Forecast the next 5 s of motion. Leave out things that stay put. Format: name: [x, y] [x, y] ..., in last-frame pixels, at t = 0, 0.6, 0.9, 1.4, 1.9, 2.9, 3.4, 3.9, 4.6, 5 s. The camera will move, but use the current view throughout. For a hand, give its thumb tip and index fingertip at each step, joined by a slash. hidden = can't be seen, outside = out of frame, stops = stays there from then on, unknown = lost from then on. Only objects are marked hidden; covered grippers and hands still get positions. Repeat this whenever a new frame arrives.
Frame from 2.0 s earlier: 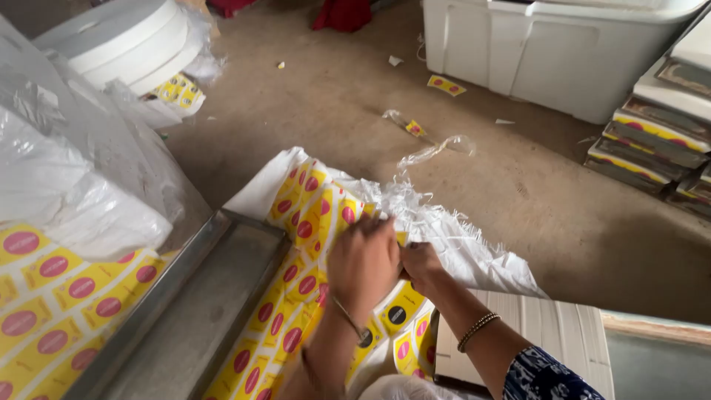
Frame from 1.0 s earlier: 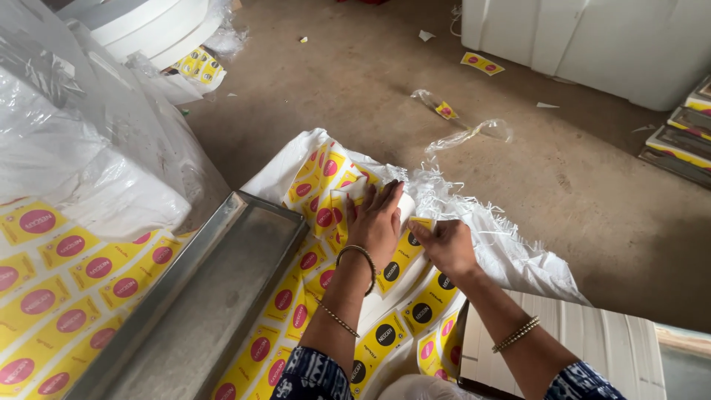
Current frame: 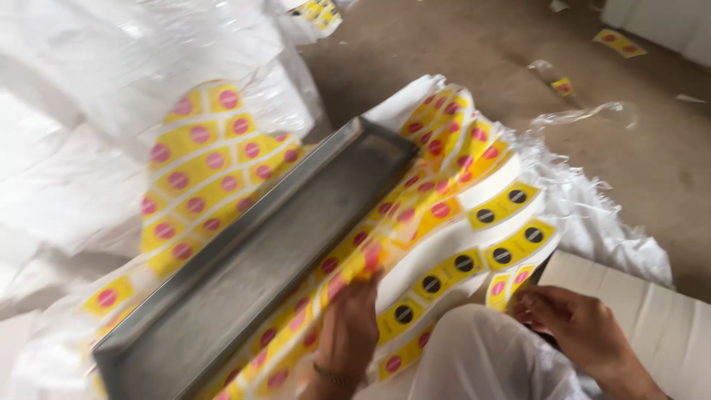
bundle of yellow paper cup blanks with black logos: [391, 322] [391, 322] [391, 322] [391, 322] [401, 312] [468, 388] [524, 390] outside outside outside
crumpled yellow sheet with pink logos: [358, 253] [332, 280] [321, 289] [331, 281] [343, 271] [369, 236] stops
left hand: [369, 296]/[375, 272] [329, 372]/[319, 322] [307, 362]/[301, 330] [302, 359]/[299, 334] [309, 354]/[290, 354] outside/[412, 364] [483, 384]/[486, 356] outside outside [540, 250]/[529, 224]
right hand: [534, 298]/[524, 295] [504, 365]/[500, 358] [460, 394]/[459, 381] [370, 335]/[331, 300] [370, 333]/[362, 299] outside/[482, 391] outside outside outside outside

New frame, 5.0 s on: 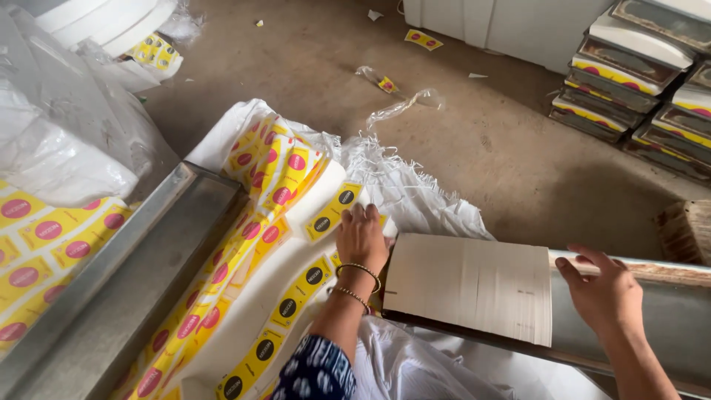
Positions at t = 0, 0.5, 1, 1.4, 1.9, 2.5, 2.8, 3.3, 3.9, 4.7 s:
left hand: [389, 238]/[373, 217] [389, 238]/[376, 205] [358, 215]/[361, 189] [357, 214]/[361, 187] [358, 213]/[362, 182] [358, 213]/[361, 188] [358, 214]/[361, 186] [357, 227]/[361, 197] [360, 216]/[361, 189] [337, 238]/[339, 222]
right hand: [558, 267]/[571, 254] [446, 243]/[438, 238] [371, 229]/[387, 246] [376, 224]/[378, 232] [372, 219]/[374, 217] [380, 217]/[381, 226] [377, 217]/[390, 230] [374, 228]/[382, 234] [376, 219]/[384, 228] [369, 242]/[399, 230]

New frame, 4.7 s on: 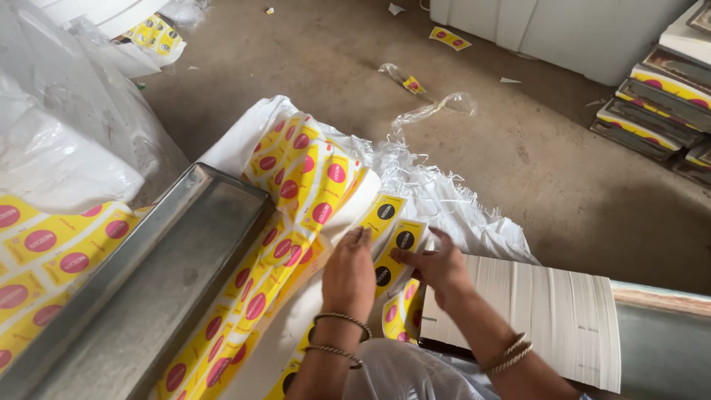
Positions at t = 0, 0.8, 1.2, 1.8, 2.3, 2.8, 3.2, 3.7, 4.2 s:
bundle of yellow paper cup blanks with black logos: [394, 258] [490, 237] outside outside outside outside outside outside [688, 351]
left hand: [363, 247]/[364, 229] [344, 319]/[350, 291] [329, 369]/[338, 350] outside outside/[299, 390] outside/[364, 396] outside/[351, 388] outside [626, 328]/[622, 288]
right hand: [396, 252]/[425, 238] [476, 246]/[477, 241] outside/[408, 395] outside outside outside outside outside [680, 340]/[703, 355]

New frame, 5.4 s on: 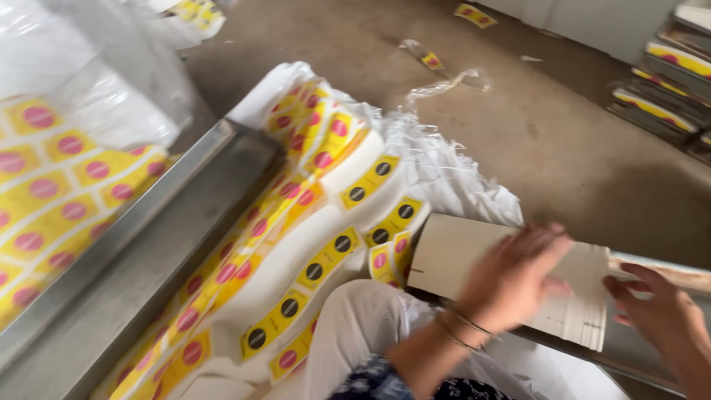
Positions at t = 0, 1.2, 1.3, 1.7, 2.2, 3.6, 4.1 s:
bundle of yellow paper cup blanks with black logos: [329, 258] [327, 254] [331, 256] [308, 262] [319, 256] [334, 349] [364, 351]
left hand: [565, 287]/[562, 242] [335, 274]/[332, 245] [326, 273]/[326, 253] [308, 322]/[288, 288] [300, 317]/[293, 294] [311, 350]/[314, 315] [344, 335]/[351, 319]
right hand: [608, 280]/[613, 271] [349, 236]/[346, 247] [339, 241]/[342, 247] [315, 254]/[323, 253] [318, 255]/[331, 241] [336, 363]/[342, 333] [376, 375]/[376, 347]

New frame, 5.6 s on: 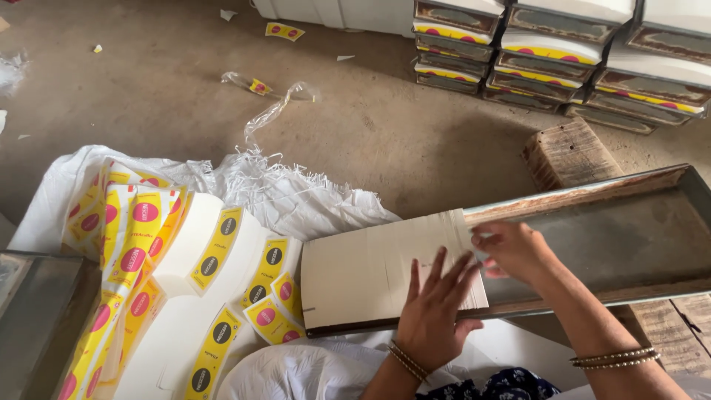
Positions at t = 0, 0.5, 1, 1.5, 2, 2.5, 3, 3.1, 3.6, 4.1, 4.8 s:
crumpled yellow sheet with pink logos: [106, 317] [106, 317] [106, 317] [106, 317] [106, 317] [106, 317] [106, 317] [106, 317] outside [91, 399] outside
left hand: [484, 321]/[469, 256] [471, 317]/[480, 268] [235, 357]/[229, 337] outside outside outside outside outside outside outside outside
right hand: [475, 240]/[474, 233] [479, 250]/[469, 231] [487, 214]/[497, 199] [479, 244]/[479, 233] [204, 379]/[211, 374] [184, 370]/[221, 368] [184, 359]/[206, 380] [177, 369]/[202, 389] outside/[192, 394] outside/[192, 393] outside

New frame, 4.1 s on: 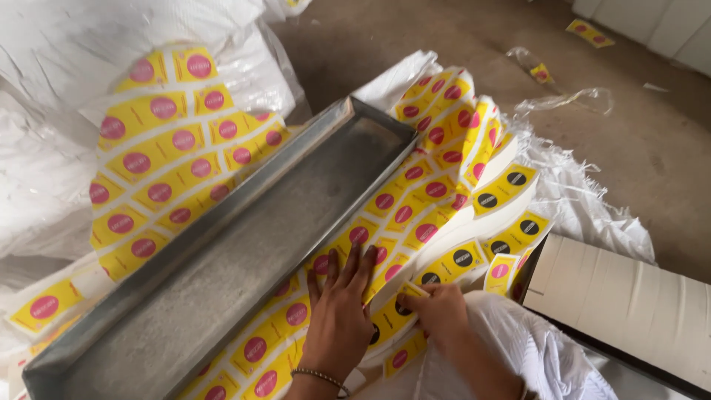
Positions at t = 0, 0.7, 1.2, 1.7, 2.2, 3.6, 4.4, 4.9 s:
bundle of yellow paper cup blanks with black logos: [390, 318] [389, 323] [385, 331] [390, 318] [390, 323] outside outside outside
left hand: [361, 307]/[369, 244] [380, 297]/[370, 249] [381, 290]/[372, 250] [382, 288]/[371, 249] [384, 288]/[374, 249] [417, 385]/[421, 345] [486, 372]/[499, 358] outside
right hand: [402, 292]/[404, 292] [393, 308]/[396, 308] [392, 319]/[393, 313] [393, 316]/[398, 309] [376, 333]/[380, 325] outside/[494, 365] outside/[553, 388] outside

